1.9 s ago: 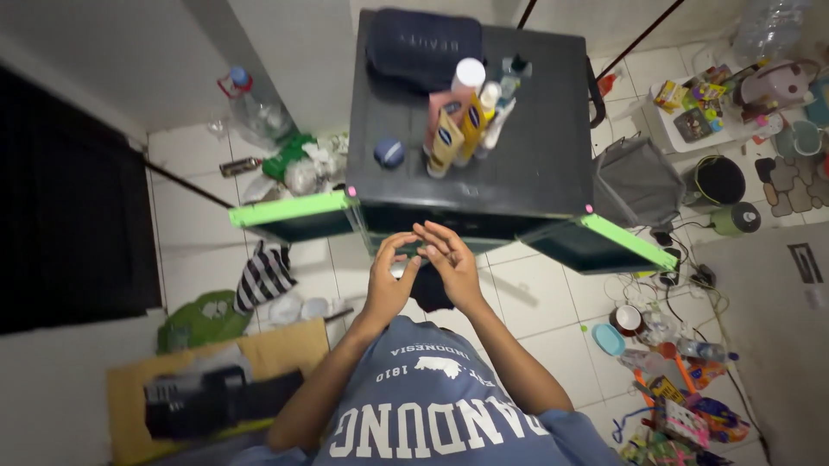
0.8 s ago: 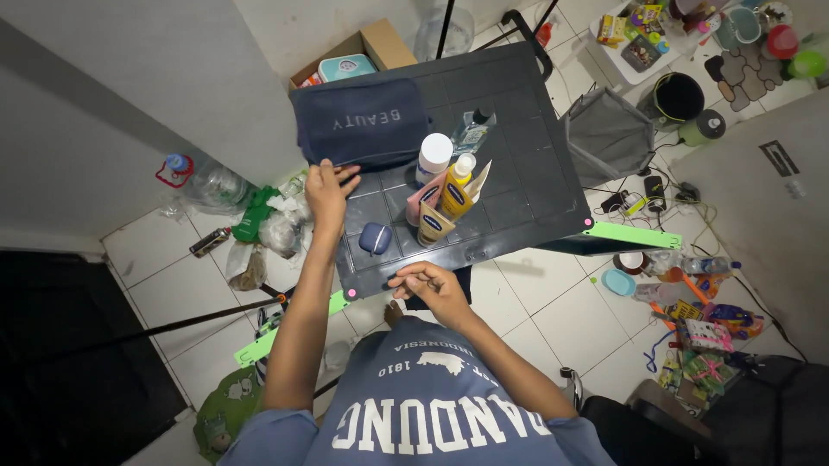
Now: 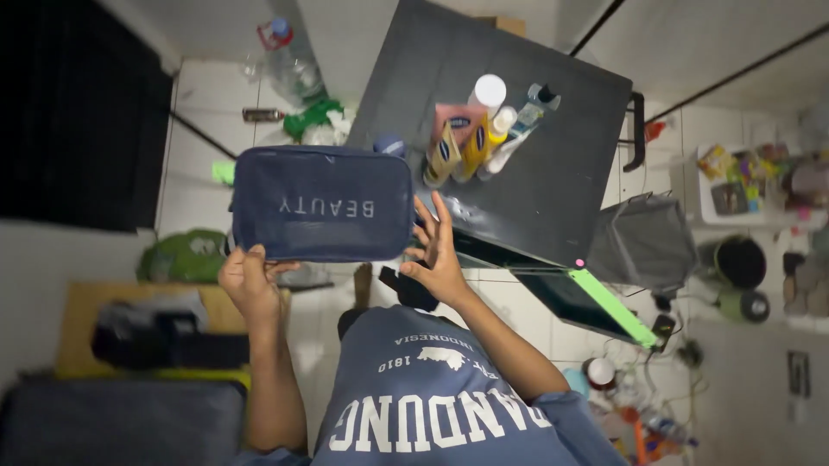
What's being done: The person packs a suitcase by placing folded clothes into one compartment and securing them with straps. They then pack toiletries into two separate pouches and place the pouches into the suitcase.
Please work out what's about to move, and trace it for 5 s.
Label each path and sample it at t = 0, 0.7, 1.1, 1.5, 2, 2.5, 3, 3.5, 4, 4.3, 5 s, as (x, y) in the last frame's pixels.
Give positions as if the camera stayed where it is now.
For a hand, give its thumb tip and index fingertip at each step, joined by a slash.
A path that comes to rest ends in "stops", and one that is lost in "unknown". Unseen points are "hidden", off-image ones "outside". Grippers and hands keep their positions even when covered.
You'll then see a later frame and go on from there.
navy toiletry pouch: (323, 205) (441, 404) (422, 434) (379, 423) (377, 363) (431, 343) (427, 347) (428, 328) (394, 337) (401, 352) (393, 383)
left hand: (260, 243)/(274, 245) (415, 374)/(387, 333) (385, 403)/(377, 361) (320, 395)/(332, 360) (325, 352)/(349, 315) (376, 325)/(385, 295) (456, 366)/(379, 333) (418, 348)/(419, 334) (407, 309)/(397, 288) (400, 333)/(412, 306) (377, 380)/(436, 320)
right hand: (404, 264)/(433, 196) (469, 382)/(455, 334) (462, 385)/(448, 371) (428, 417)/(426, 411) (462, 421)/(446, 412) (466, 360)/(457, 350) (467, 334)/(445, 302) (478, 335)/(456, 298) (451, 370)/(429, 339) (470, 351)/(463, 297) (453, 355)/(441, 298)

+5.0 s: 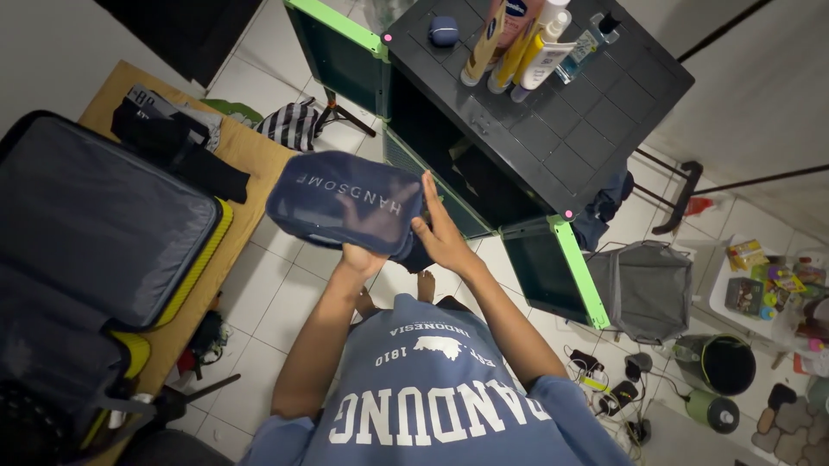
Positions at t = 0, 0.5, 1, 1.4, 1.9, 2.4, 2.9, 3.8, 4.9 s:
navy toiletry pouch: (350, 203) (374, 185) (391, 165) (389, 167) (397, 167) (428, 159) (443, 160) (462, 160) (456, 162)
clear blue bottle with black cap: (587, 47) (587, 47) (587, 47) (587, 47) (587, 47) (587, 47) (616, 83) hidden (454, 157)
white tube with purple cap: (541, 69) (541, 69) (541, 69) (541, 69) (541, 69) (541, 69) (541, 69) (541, 69) (492, 146)
left hand: (337, 192)/(413, 183) (405, 201)/(418, 204) (414, 211)/(353, 192) (393, 197)/(375, 179) (380, 166)/(372, 174) (413, 160)/(406, 170) (429, 167)/(424, 175) (443, 190)/(438, 191) (446, 175)/(440, 178)
right hand: (413, 219)/(426, 174) (417, 245)/(426, 189) (446, 203)/(445, 190) (434, 187)/(435, 204) (440, 183)/(441, 169) (579, 77)/(616, 52) (614, 90)/(618, 89) (461, 173)/(455, 140) (496, 153)/(503, 149)

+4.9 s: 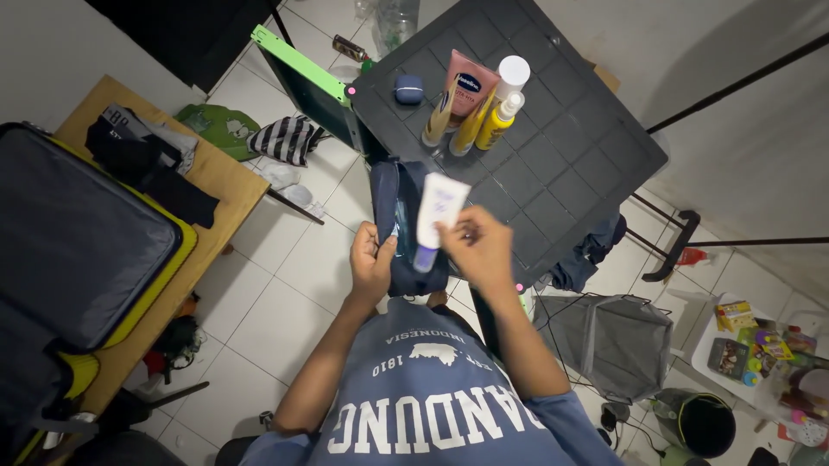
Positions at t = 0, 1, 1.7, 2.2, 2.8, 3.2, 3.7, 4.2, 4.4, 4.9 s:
white tube with purple cap: (438, 217) (398, 222) (392, 224) (389, 225) (387, 227) (382, 222) hidden hidden hidden hidden
yellow spray bottle: (499, 120) (499, 120) (478, 180) (409, 221) (404, 223) (399, 219) (393, 203) (397, 218) (399, 224) (403, 238)
yellow Vaseline tube: (470, 127) (470, 127) (470, 127) (470, 127) (470, 127) (484, 124) (414, 209) (398, 217) (393, 222) (387, 218)
right hand: (439, 227)/(448, 223) (492, 148)/(523, 115) (476, 197)/(486, 173) (404, 238)/(417, 209) (457, 155)/(491, 131) (469, 137)/(485, 123) (412, 233)/(419, 212) (397, 233)/(404, 204) (408, 216)/(410, 198) (431, 121)/(459, 106)

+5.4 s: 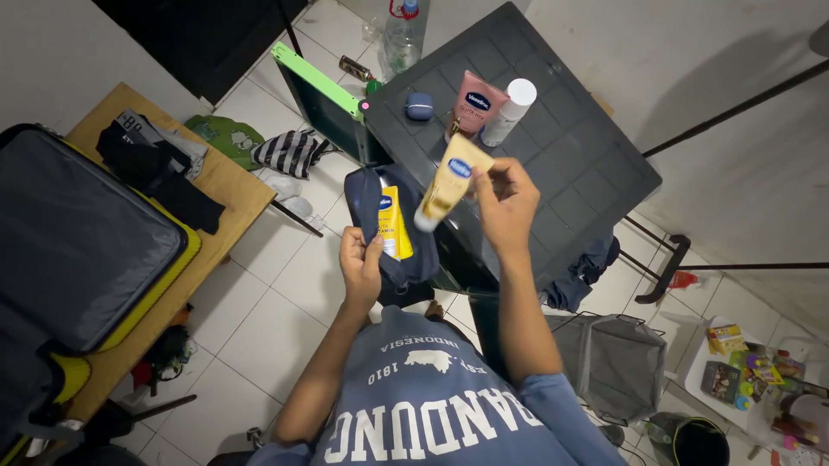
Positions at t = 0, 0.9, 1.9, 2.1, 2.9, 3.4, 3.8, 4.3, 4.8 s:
navy toiletry pouch: (392, 229) (404, 228) (397, 229) (396, 226) (548, 231) (515, 228) (516, 223) (525, 225) (524, 221)
yellow Vaseline tube: (389, 219) hidden (397, 220) (396, 214) hidden hidden hidden (556, 221) (553, 224)
beige Vaseline tube: (451, 181) (411, 240) hidden hidden (537, 227) (507, 218) hidden hidden hidden
pink Vaseline tube: (474, 106) (474, 106) (471, 114) (478, 140) (571, 246) (549, 218) (523, 211) (533, 215) (532, 221)
left hand: (379, 238)/(369, 244) (403, 239)/(391, 245) (382, 227)/(374, 235) (380, 225)/(372, 233) (511, 230)/(509, 229) (492, 215)/(485, 216) (506, 229)/(485, 198) (513, 220)/(505, 190) (507, 219)/(508, 189)
right hand: (475, 170)/(476, 169) (402, 244)/(410, 219) (472, 119)/(485, 113) (487, 141)/(496, 147) (588, 224)/(592, 232) (549, 212)/(577, 195) (514, 235)/(544, 191) (515, 286)/(539, 228) (526, 283)/(536, 242)

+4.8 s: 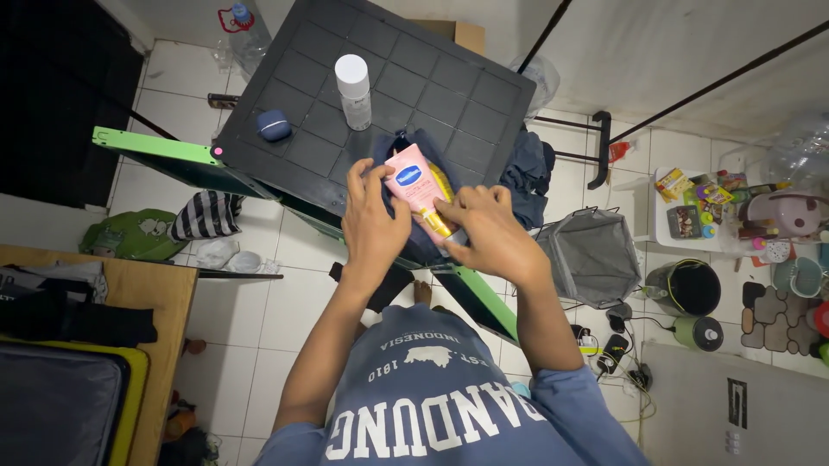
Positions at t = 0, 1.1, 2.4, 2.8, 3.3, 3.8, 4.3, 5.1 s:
yellow Vaseline tube: (442, 185) hidden hidden (451, 205) (442, 208) (439, 200) hidden hidden
pink Vaseline tube: (420, 193) (430, 193) (425, 182) (422, 181) (415, 186) (411, 182) (411, 166) (402, 169)
white spray can: (354, 91) (354, 91) (354, 91) (354, 91) (354, 91) (364, 85) (441, 188) (432, 176)
left hand: (401, 199)/(388, 172) (451, 221)/(423, 186) (452, 226)/(433, 175) (441, 215)/(410, 169) (404, 207)/(375, 173) (409, 197)/(374, 153) (429, 180)/(414, 145) (418, 187)/(414, 155)
right hand: (447, 250)/(437, 208) (445, 182)/(451, 157) (442, 186)/(442, 155) (452, 229)/(456, 187) (422, 141)/(426, 110) (360, 96)/(363, 56) (431, 189)/(454, 134) (415, 179)/(432, 132)

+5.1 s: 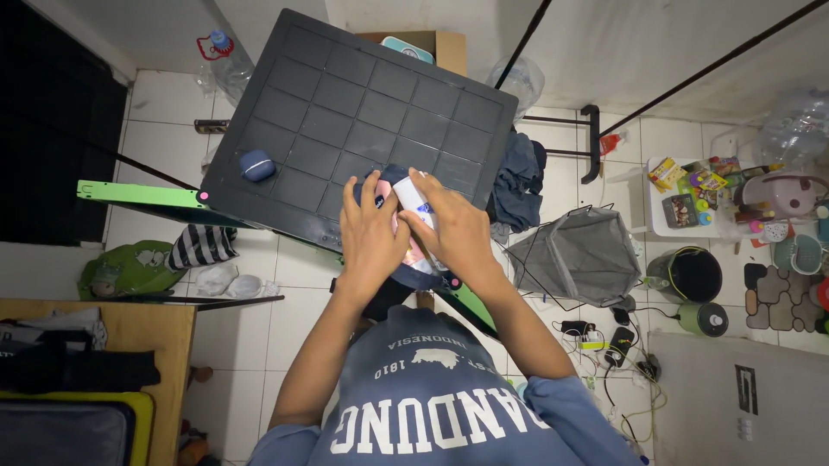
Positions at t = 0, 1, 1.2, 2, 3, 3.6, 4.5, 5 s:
pink Vaseline tube: (387, 205) (410, 250) (408, 256) (410, 262) (385, 228) (396, 239) (382, 188) (408, 223)
white spray can: (417, 214) (423, 230) (424, 234) (421, 238) (412, 233) (420, 241) (402, 190) (403, 191)
left hand: (405, 219)/(399, 187) (416, 200)/(390, 175) (416, 201)/(386, 177) (414, 216)/(397, 197) (468, 262)/(449, 255) (400, 266)/(383, 245) (389, 216)/(369, 187) (370, 215)/(370, 204)
right hand: (401, 217)/(414, 170) (450, 235)/(441, 207) (455, 239)/(445, 203) (441, 233)/(438, 205) (444, 281)/(444, 215) (446, 277)/(447, 223) (386, 197)/(398, 160) (389, 209)/(397, 148)

